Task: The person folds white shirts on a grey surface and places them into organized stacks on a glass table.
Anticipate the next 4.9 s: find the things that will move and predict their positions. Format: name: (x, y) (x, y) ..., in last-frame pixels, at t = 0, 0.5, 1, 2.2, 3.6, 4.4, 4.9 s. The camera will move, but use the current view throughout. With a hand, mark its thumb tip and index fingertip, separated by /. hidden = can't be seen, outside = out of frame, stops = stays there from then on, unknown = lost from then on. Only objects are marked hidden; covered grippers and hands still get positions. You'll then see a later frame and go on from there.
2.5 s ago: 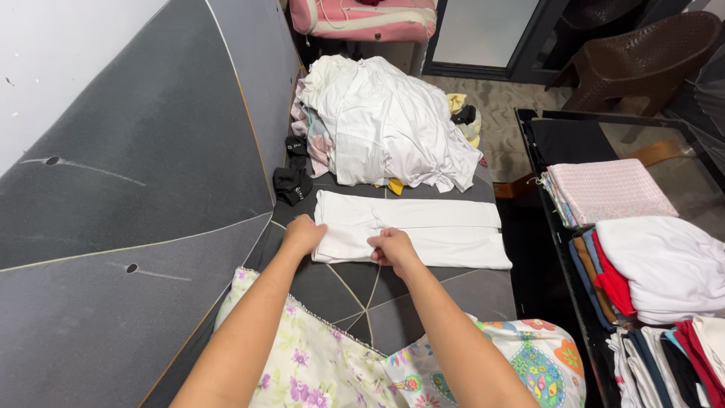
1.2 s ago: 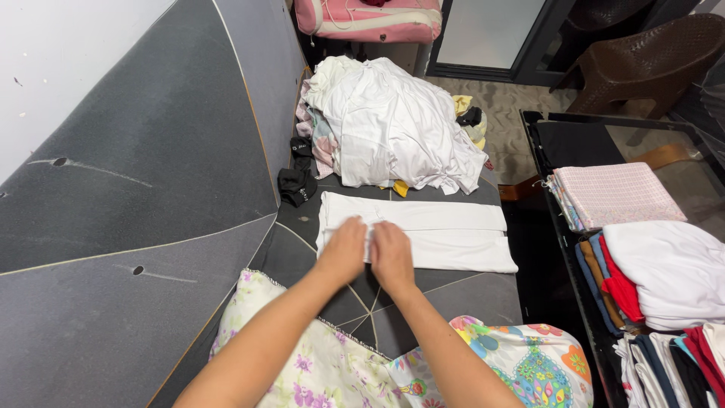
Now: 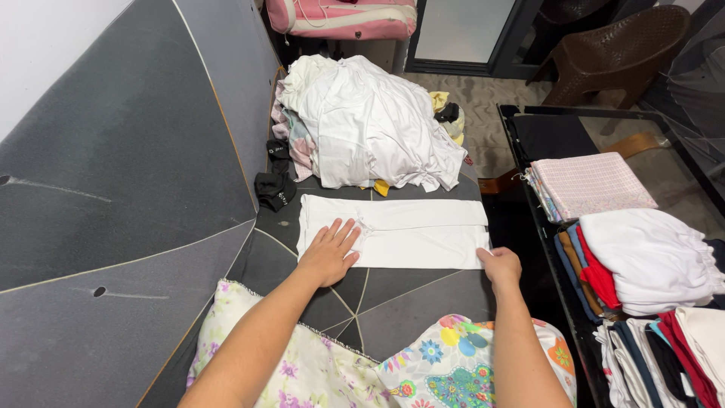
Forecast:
white shirt: (394, 232) (362, 221) (344, 231) (347, 225) (352, 228) (402, 215) (379, 237)
left hand: (356, 254)/(357, 228) (303, 206)/(311, 207) (317, 228)/(314, 202) (346, 231)/(330, 204) (332, 213)/(316, 195) (326, 203)/(320, 204) (336, 226)/(328, 219)
right hand: (478, 250)/(489, 257) (328, 233)/(332, 210) (377, 230)/(381, 219) (359, 221)/(370, 199) (381, 219)/(399, 216) (356, 222)/(365, 219) (424, 238)/(437, 233)

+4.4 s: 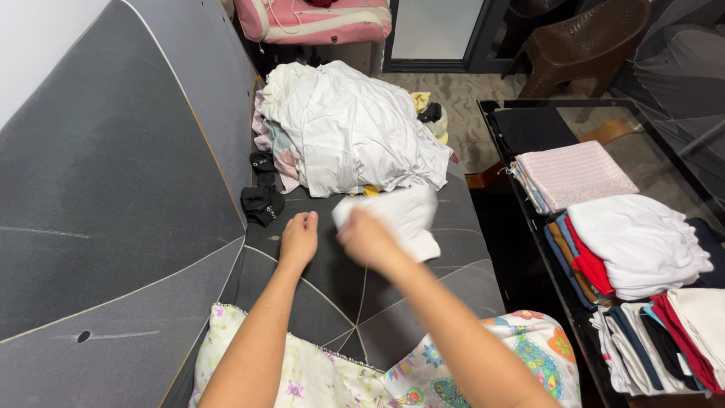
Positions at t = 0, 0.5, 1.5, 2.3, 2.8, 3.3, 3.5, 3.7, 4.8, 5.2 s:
white shirt: (393, 221) (370, 244) (378, 245) (379, 247) (383, 248) (377, 245) (374, 242) (376, 247) (391, 272) (393, 262)
left hand: (314, 213)/(308, 215) (326, 236)/(317, 229) (355, 295)/(354, 288) (358, 307)/(355, 297) (365, 291)/(357, 286) (337, 232)/(329, 227) (335, 229)/(330, 231) (336, 242)/(335, 243) (355, 225)/(349, 221) (343, 222)/(345, 212)
right hand: (347, 232)/(355, 228) (417, 242)/(429, 236) (434, 253)/(436, 249) (434, 243)/(433, 249) (447, 240)/(453, 246) (422, 247)/(428, 252) (419, 236)/(425, 237) (419, 224)/(424, 222) (415, 225)/(413, 221) (414, 217)/(412, 209)

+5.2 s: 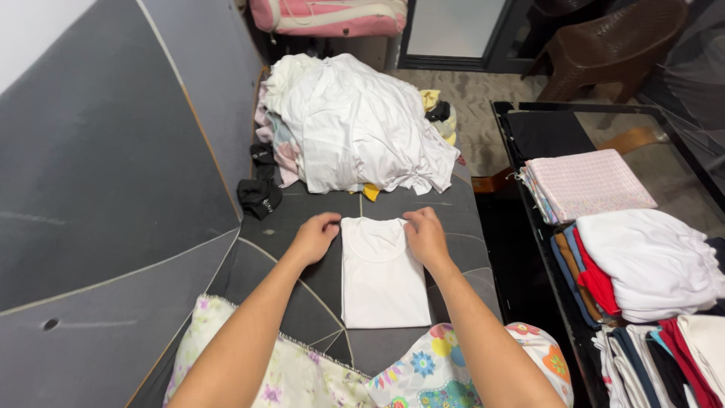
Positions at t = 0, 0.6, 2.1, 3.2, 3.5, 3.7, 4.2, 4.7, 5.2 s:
left hand: (334, 227)/(337, 218) (343, 224)/(342, 222) (349, 330)/(345, 326) (345, 332)/(336, 338) (342, 332)/(325, 338) (337, 332)/(327, 341) (338, 331)/(327, 332) (334, 315)/(326, 306) (374, 271)/(357, 243)
right hand: (408, 225)/(406, 217) (407, 224)/(406, 225) (417, 328)/(426, 333) (420, 332)/(421, 333) (418, 332)/(425, 339) (419, 333)/(428, 342) (420, 337)/(431, 350) (428, 307)/(432, 312) (383, 267)/(395, 243)

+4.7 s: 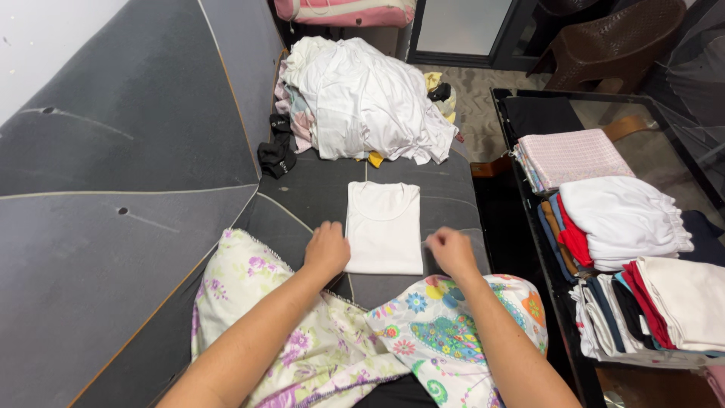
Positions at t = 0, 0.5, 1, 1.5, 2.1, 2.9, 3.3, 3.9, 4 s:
left hand: (345, 243)/(338, 237) (382, 212)/(368, 188) (381, 199)/(375, 177) (363, 181)/(357, 164) (342, 197)/(328, 181) (381, 223)/(346, 199) (369, 213)/(337, 192) (353, 188)/(337, 170) (353, 184)/(338, 167)
right hand: (426, 241)/(430, 247) (390, 208)/(402, 189) (390, 197)/(404, 178) (407, 185)/(412, 171) (439, 206)/(452, 191) (387, 222)/(412, 201) (393, 215)/(420, 197) (415, 194)/(433, 179) (416, 188)/(435, 175)

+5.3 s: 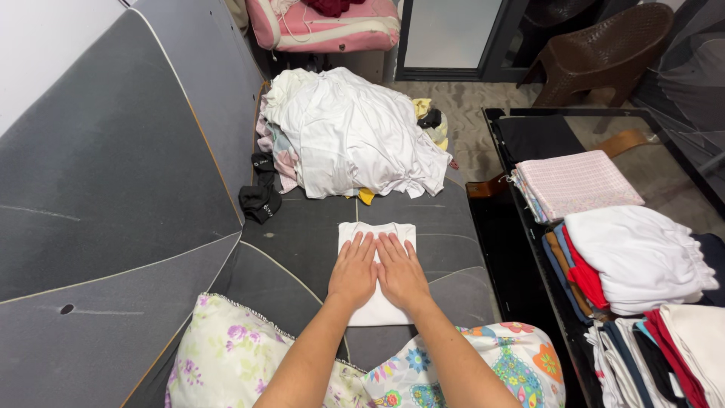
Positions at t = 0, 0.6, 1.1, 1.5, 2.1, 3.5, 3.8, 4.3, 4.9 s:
white shirt: (377, 272) (377, 272) (377, 272) (377, 272) (375, 270) (397, 282) (406, 279) stops
left hand: (374, 264)/(374, 240) (374, 264)/(374, 238) (373, 278)/(366, 248) (368, 276)/(342, 253) (354, 260)/(348, 258) (365, 266)/(372, 249) (378, 250)/(369, 218) (487, 256)/(493, 220) (493, 263)/(498, 227)
right hand: (380, 265)/(378, 240) (380, 266)/(378, 238) (380, 278)/(388, 248) (382, 277)/(408, 255) (394, 255)/(393, 252) (422, 260)/(417, 252) (456, 261)/(461, 244) (646, 401)/(632, 405) (712, 329)/outside

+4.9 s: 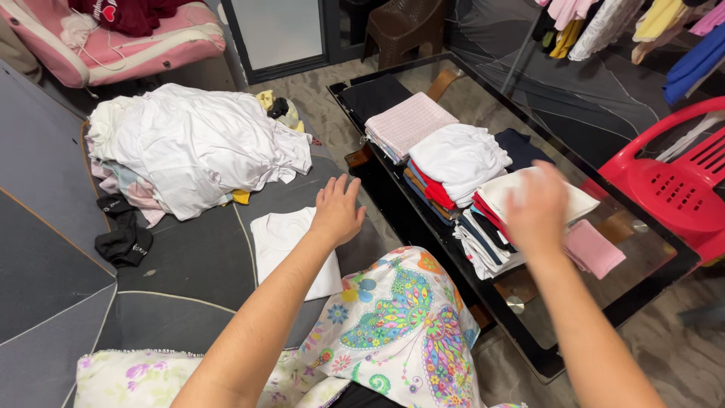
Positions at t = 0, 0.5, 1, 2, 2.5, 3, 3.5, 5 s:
stack of folded clothes with cream top: (515, 218) (523, 208) (551, 203) (570, 192) stops
left hand: (363, 211)/(356, 179) (340, 220)/(334, 188) (337, 229)/(331, 199) (288, 251)/(278, 223) (274, 266)/(261, 245) (276, 269)/(261, 247) (274, 270)/(259, 249) (265, 269)/(246, 248)
right hand: (510, 194)/(523, 174) (466, 245)/(461, 216) (504, 246)/(493, 215) (514, 223)/(512, 198) (453, 258)/(466, 235) (467, 257)/(488, 239) (487, 196)/(481, 202) (423, 185)/(421, 196)

